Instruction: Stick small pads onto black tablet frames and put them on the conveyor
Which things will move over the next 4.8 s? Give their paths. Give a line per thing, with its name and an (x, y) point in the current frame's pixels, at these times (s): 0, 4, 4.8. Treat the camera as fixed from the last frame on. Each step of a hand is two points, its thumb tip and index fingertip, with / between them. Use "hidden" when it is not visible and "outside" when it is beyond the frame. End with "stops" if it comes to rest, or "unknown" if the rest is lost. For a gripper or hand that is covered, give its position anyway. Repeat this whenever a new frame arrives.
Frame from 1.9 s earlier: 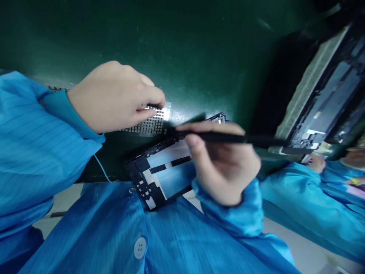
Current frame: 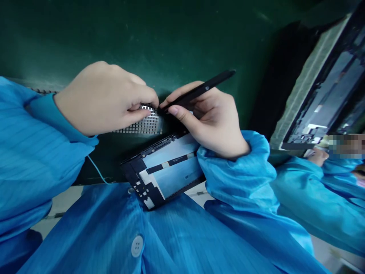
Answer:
black tablet frame: hidden outside (204, 158)
black tweezers: (197, 91) hidden outside
left hand: (144, 106)/(145, 107) (148, 130)/(143, 128) (198, 151)/(188, 128)

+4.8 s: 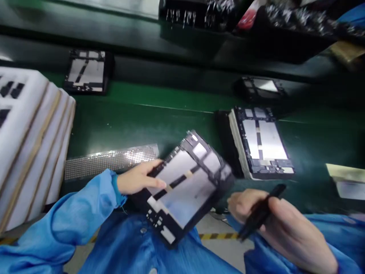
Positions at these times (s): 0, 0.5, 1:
black tablet frame: (184, 186) (168, 196) (168, 196)
black tweezers: (262, 212) (168, 143) (168, 143)
left hand: (170, 177)/(169, 167) (147, 156)/(150, 158) (147, 155)/(151, 156)
right hand: (264, 193)/(240, 215) (157, 151)/(160, 147) (155, 153)/(157, 149)

